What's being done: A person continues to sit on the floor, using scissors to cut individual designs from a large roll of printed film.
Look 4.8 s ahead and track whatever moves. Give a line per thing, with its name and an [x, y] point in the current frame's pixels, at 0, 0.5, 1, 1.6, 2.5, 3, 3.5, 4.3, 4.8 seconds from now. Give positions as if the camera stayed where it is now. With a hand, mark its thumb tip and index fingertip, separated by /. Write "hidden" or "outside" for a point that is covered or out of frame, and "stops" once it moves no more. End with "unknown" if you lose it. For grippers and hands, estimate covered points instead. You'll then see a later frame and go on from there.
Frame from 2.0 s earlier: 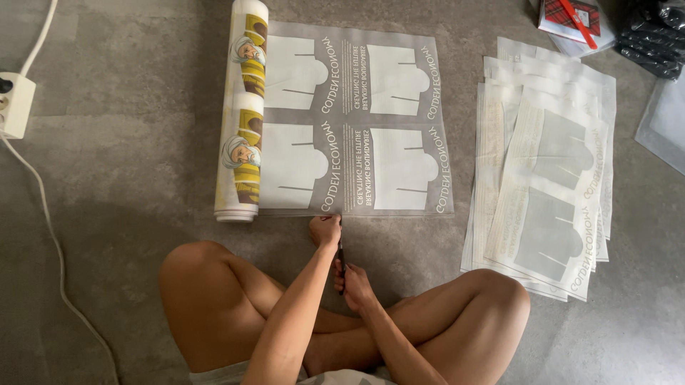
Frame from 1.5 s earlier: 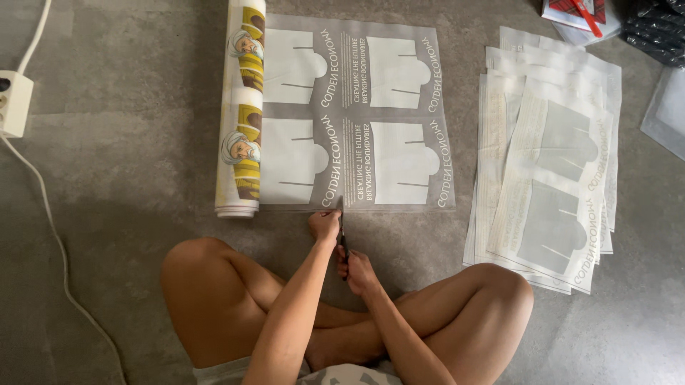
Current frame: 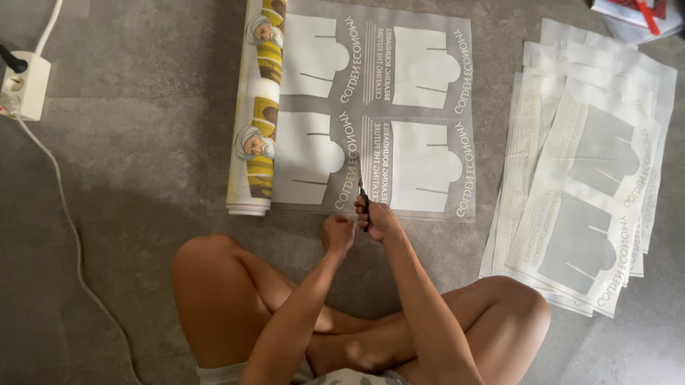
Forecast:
black-handled scissors: [363, 196] [365, 196] [361, 194] [359, 181] [359, 175] [359, 151] [359, 128] [357, 97] [359, 80]
left hand: [352, 224]/[349, 222] [366, 235]/[362, 209] [369, 236]/[361, 213] [368, 230]/[360, 206] [370, 226]/[363, 213] [370, 224]/[366, 204] stops
right hand: [357, 196]/[357, 205] [358, 196]/[361, 205] [355, 198]/[353, 207] [354, 186]/[351, 194] [354, 182]/[352, 190] [355, 162]/[354, 166] [353, 138]/[354, 142] [353, 107]/[350, 110] [359, 94]/[356, 90]

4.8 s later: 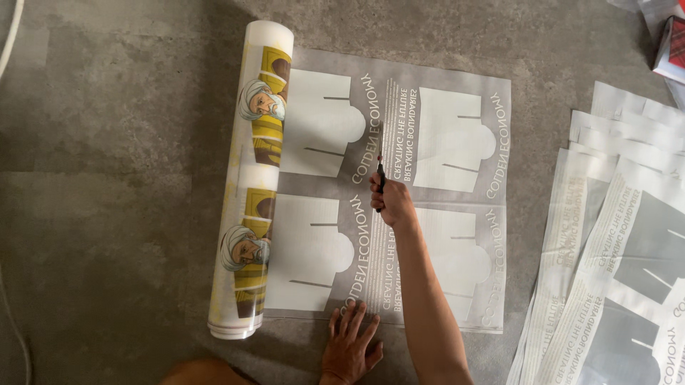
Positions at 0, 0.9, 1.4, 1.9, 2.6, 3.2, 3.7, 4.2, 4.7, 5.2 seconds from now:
black-handled scissors: [380, 169] [383, 110] [396, 92] [494, 270] [649, 320] [678, 361] [462, 281] [307, 282] [421, 272] [466, 292]
roll of printed film: [252, 178] [252, 178] [252, 178] [252, 178] [252, 178] [252, 178] [227, 184] [176, 172] [259, 180] [354, 202]
printed film sheet: [444, 199] [444, 199] [444, 199] [435, 213] [552, 233] [616, 292] [628, 298] stops
printed film sheet: [324, 186] [324, 186] [324, 186] [324, 186] [324, 186] [324, 186] [324, 186] [295, 187] [379, 180] [467, 203]
left hand: [382, 343]/[378, 317] [383, 341]/[378, 317] [385, 340]/[381, 314] [394, 347]/[386, 326] [508, 368]/[506, 359] [464, 340]/[480, 336] [230, 303]/[217, 265] [183, 295]/[130, 252] [267, 309]/[232, 260] [370, 322]/[335, 279]
right hand: [379, 184]/[376, 183] [375, 117]/[377, 122] [392, 97]/[382, 102] [473, 288]/[504, 282] [623, 317]/[625, 322] [665, 381]/[673, 373] [452, 296]/[466, 291] [307, 311]/[330, 282] [409, 297]/[441, 277] [451, 311]/[471, 312]

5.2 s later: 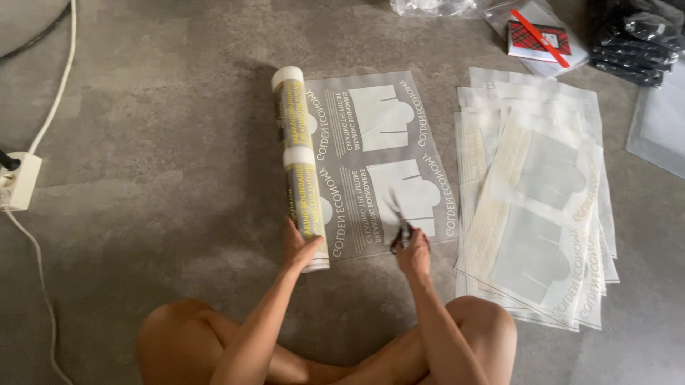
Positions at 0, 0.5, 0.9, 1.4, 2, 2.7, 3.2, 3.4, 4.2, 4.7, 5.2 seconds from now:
black-handled scissors: [402, 224] [377, 238] [358, 296] [347, 315] [349, 316] [339, 306] [337, 305] stops
roll of printed film: [300, 166] [264, 158] [266, 167] stops
left hand: [320, 239]/[290, 215] [282, 248]/[268, 221] [324, 270]/[323, 275] [318, 246]/[321, 258] [323, 248]/[319, 258] [334, 265]/[335, 269] [333, 267]/[337, 276] stops
right hand: [397, 243]/[409, 237] [372, 259]/[384, 255] [353, 298]/[353, 312] [346, 317]/[341, 330] [347, 314]/[343, 328] [336, 309]/[334, 320] stops

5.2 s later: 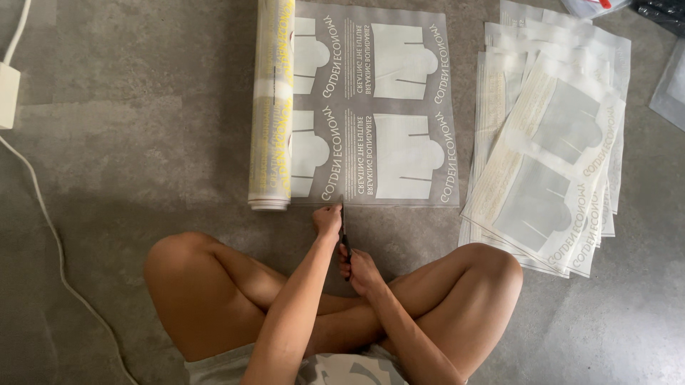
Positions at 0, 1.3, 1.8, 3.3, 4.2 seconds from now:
black-handled scissors: [345, 237] [348, 198] [347, 187] [345, 155] [342, 116]
left hand: [338, 208]/[340, 217] [340, 212]/[343, 215] [340, 211]/[342, 214] [359, 218]/[352, 195] [358, 214]/[351, 191]
right hand: [341, 244]/[341, 255] [341, 199]/[341, 207] [343, 185]/[340, 194] [340, 160]/[339, 169] [337, 123]/[336, 127]

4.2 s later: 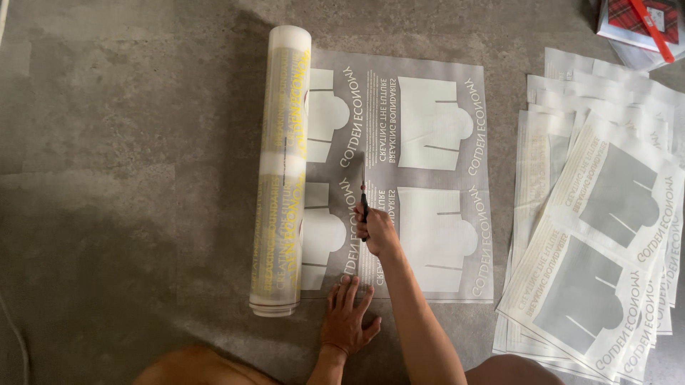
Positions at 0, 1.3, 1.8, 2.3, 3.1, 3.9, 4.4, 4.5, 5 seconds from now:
black-handled scissors: [364, 199] [365, 140] [364, 106] [375, 72] [488, 244] [530, 230] [650, 297] [659, 310] [659, 331]
printed film sheet: [427, 179] [427, 179] [427, 179] [427, 179] [427, 180] [447, 185] [557, 208] [573, 213] [588, 233]
left hand: [379, 318]/[372, 288] [378, 317]/[371, 286] [379, 314]/[372, 285] [377, 316]/[371, 286] [380, 316]/[378, 294] [425, 297]/[417, 277] [539, 323]/[556, 301] [549, 329]/[565, 308] [533, 323]/[536, 300]
right hand: [357, 206]/[356, 213] [359, 149]/[361, 151] [356, 112]/[358, 116] [368, 72]/[368, 79] [479, 262]/[492, 258] [522, 254]/[530, 250] [633, 311]/[630, 310] [638, 327]/[638, 325] [641, 347]/[641, 346]

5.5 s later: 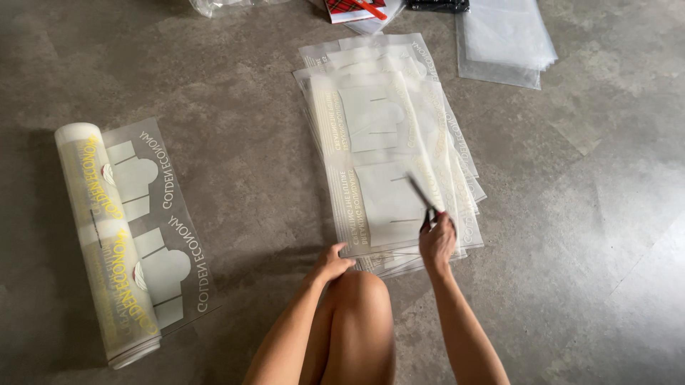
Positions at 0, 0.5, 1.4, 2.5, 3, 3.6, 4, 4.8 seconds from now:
black-handled scissors: [429, 209] [405, 207] [159, 303] [294, 232] [276, 242] [260, 248] [236, 333] [238, 363]
roll of printed film: [106, 241] [106, 241] [25, 271] [166, 210] [131, 220] [105, 240] [71, 260] [90, 253]
left hand: [355, 265]/[346, 247] [228, 261]/[226, 248] [45, 350]/outside [212, 288]/[172, 269] [179, 301]/[162, 278] [130, 331]/[101, 324] [128, 364]/[97, 369] [195, 315]/[201, 313]
right hand: [427, 221]/[433, 218] [401, 224]/[411, 221] [169, 323]/[174, 292] [295, 252]/[307, 240] [280, 261]/[291, 251] [257, 272]/[272, 269] [233, 346]/[240, 359] [239, 364]/[240, 381]

